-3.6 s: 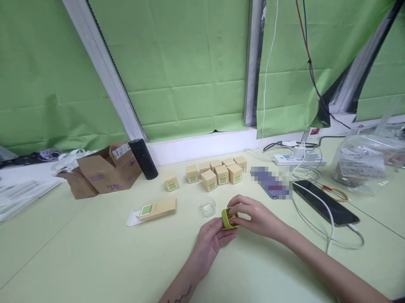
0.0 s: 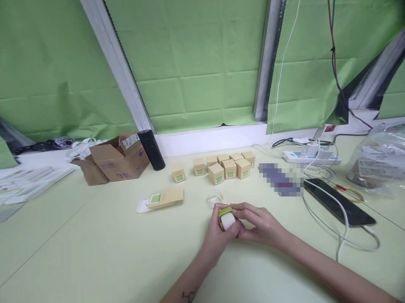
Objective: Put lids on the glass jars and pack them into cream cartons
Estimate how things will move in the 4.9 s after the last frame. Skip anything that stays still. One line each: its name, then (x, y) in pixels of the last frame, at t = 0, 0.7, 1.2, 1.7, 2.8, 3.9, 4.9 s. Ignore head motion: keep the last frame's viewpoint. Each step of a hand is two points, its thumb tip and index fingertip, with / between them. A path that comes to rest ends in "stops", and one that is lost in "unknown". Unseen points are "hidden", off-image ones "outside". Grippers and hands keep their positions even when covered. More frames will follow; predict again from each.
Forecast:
green jar lid: (225, 215) (229, 214) (233, 198) (239, 200) (235, 214) (232, 214) (240, 195)
white lid insert: (228, 221) (232, 220) (238, 202) (239, 210) hidden hidden hidden
clear glass jar: (215, 199) (215, 199) (217, 200) (232, 216) (235, 225) (231, 222) hidden
cream carton with green label: (163, 199) (163, 199) (163, 199) (163, 199) (163, 200) (183, 204) (234, 233)
left hand: (240, 222)/(230, 212) (241, 225)/(234, 210) (232, 218)/(215, 192) (233, 228)/(227, 205) (169, 202)/(161, 189) (186, 207)/(177, 202) (231, 231)/(228, 213)
right hand: (241, 224)/(232, 218) (240, 228)/(226, 215) (237, 205)/(231, 190) (238, 213)/(241, 199) (238, 225)/(233, 216) (235, 227)/(232, 219) (243, 193)/(236, 186)

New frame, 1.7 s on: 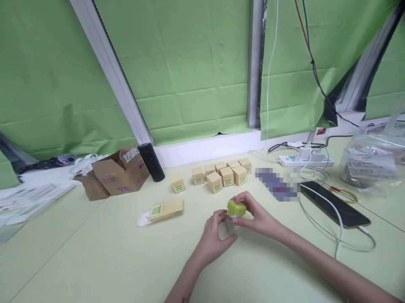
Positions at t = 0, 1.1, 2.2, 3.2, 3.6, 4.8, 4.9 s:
green jar lid: (236, 207) (233, 221) (231, 221) (236, 202) hidden hidden hidden
clear glass jar: (230, 224) (233, 232) (229, 230) hidden hidden hidden hidden
cream carton with green label: (163, 210) (163, 212) (183, 214) (231, 239) (232, 241) (217, 227) (214, 227)
left hand: (232, 236)/(226, 213) (169, 214)/(161, 201) (186, 218)/(177, 213) (229, 238)/(227, 221) (231, 241)/(231, 226) (215, 216)/(219, 210) (212, 216)/(216, 210)
right hand: (235, 220)/(238, 206) (236, 232)/(231, 224) (234, 235)/(231, 227) (239, 200)/(233, 194) (234, 205)/(233, 205) (237, 264)/(223, 208) (241, 285)/(219, 219)

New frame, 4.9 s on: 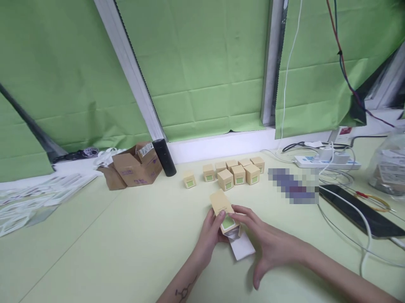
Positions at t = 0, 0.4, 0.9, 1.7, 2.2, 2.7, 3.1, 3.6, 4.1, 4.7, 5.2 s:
cream carton with green label: (228, 221) (229, 219) (230, 220) (239, 225) (243, 231) (241, 231) (207, 190) (198, 187) (191, 188) (194, 185) (195, 189)
cream carton with green label: (258, 165) (258, 165) (258, 165) (258, 165) (258, 165) (258, 165) (258, 165) (258, 165) (243, 167) (244, 177) (241, 180)
cream carton with green label: (252, 174) (252, 174) (252, 174) (252, 174) (252, 174) (252, 174) (252, 172) (234, 179) (228, 180) stops
cream carton with green label: (239, 175) (239, 175) (239, 175) (239, 175) (239, 175) (239, 175) (239, 175) (239, 175) (239, 175) (239, 175) (216, 179)
cream carton with green label: (225, 180) (225, 180) (225, 180) (225, 180) (225, 180) (225, 180) (225, 180) (225, 180) (225, 180) (225, 180) (206, 182)
cream carton with green label: (189, 180) (189, 180) (189, 180) (189, 180) (189, 180) (189, 180) (189, 180) (189, 180) (187, 173) (193, 171) hidden
cream carton with green label: (232, 164) (232, 164) (232, 164) (232, 164) (232, 164) (232, 164) (232, 164) (232, 164) (232, 164) (232, 164) (223, 163)
left hand: (225, 211)/(228, 206) (227, 212)/(229, 210) (231, 215)/(231, 212) (242, 238)/(234, 219) (244, 241)/(237, 219) (239, 234)/(237, 214) (206, 188)/(205, 181) (203, 186)/(200, 180) (198, 189)/(187, 169) (190, 171)/(183, 167) (212, 187)/(206, 166)
right hand: (254, 281)/(231, 215) (239, 248)/(231, 237) (238, 238)/(234, 232) (245, 219)/(241, 207) (242, 215)/(240, 216) (243, 211)/(239, 210) (251, 179)/(253, 168) (236, 182)/(235, 174) (243, 168)/(242, 158) (247, 181)/(240, 170) (227, 186)/(220, 166)

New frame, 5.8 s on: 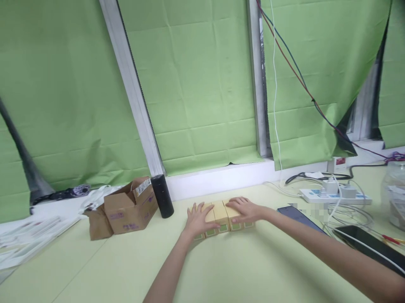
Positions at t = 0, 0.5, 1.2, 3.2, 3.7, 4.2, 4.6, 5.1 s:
cream carton with green label: (197, 233) (196, 234) (203, 250) (201, 243) stops
cream carton with green label: (249, 221) (249, 223) (267, 241) (268, 238) (268, 238) (268, 238) (264, 231) (264, 297)
cream carton with green label: (235, 220) (236, 223) (251, 241) (249, 234) stops
cream carton with green label: (221, 221) (222, 225) (235, 242) (233, 235) stops
cream carton with green label: (210, 227) (210, 228) (219, 247) (218, 239) stops
cream carton with green label: (218, 207) (218, 207) (228, 220) (228, 217) stops
left hand: (218, 227)/(211, 204) (208, 206)/(206, 203) (219, 221)/(216, 216) unknown
right hand: (232, 220)/(226, 205) (222, 207)/(222, 199) (234, 220)/(235, 211) outside outside (398, 248)/(381, 238) (267, 251)/(263, 231) outside/(254, 265)

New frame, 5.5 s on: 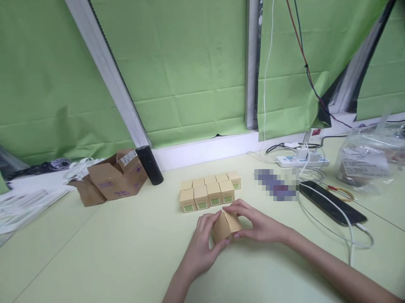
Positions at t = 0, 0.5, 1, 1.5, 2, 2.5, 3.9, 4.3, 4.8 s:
cream carton with green label: (226, 226) (225, 225) (220, 223) (220, 218) (206, 211) (211, 213) (184, 217) (155, 226) (155, 226)
cream carton with green label: (227, 192) (227, 192) (227, 192) (227, 192) (227, 192) (227, 192) (227, 192) (227, 193) (228, 211)
glass jar with green lid: hidden hidden hidden hidden (234, 208) (236, 217) stops
left hand: (225, 239)/(222, 213) (221, 236)/(216, 214) (217, 226)/(206, 217) (213, 233)/(222, 214) (205, 227)/(210, 207) (203, 215)/(204, 204) (185, 208)/(182, 205) (154, 206)/(127, 210) (225, 227)/(219, 199)
right hand: (236, 238)/(224, 211) (238, 213)/(233, 196) (231, 235)/(226, 210) (234, 227)/(224, 220) (240, 205)/(238, 206) (231, 226)/(226, 205) (228, 227)/(218, 217) (230, 196)/(222, 186) (238, 215)/(227, 200)

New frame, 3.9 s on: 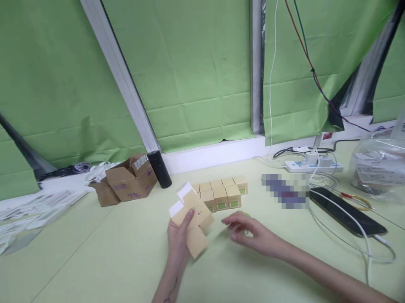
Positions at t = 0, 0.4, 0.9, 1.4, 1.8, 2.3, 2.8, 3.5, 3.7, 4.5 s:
cream carton with green label: (192, 219) (164, 226) stops
cream carton with green label: (234, 198) (234, 198) (233, 217) (225, 228) (227, 226) (215, 218) (218, 220) (212, 217) (217, 221) (213, 210)
left hand: (193, 211)/(189, 208) (164, 207)/(140, 210) (231, 230)/(225, 203) (214, 237)/(220, 217) (218, 238)/(223, 216) (215, 215)/(219, 216) (221, 219)/(218, 221) (213, 214)/(205, 215) (216, 217)/(213, 212) (224, 220)/(210, 210)
right hand: (234, 230)/(224, 220) (236, 200)/(229, 190) (244, 219)/(233, 204) (239, 245)/(236, 241) (238, 240)/(229, 221) (235, 235)/(222, 229) (233, 235)/(230, 235) (236, 235)/(228, 225) (234, 233)/(227, 227) (232, 219)/(227, 222)

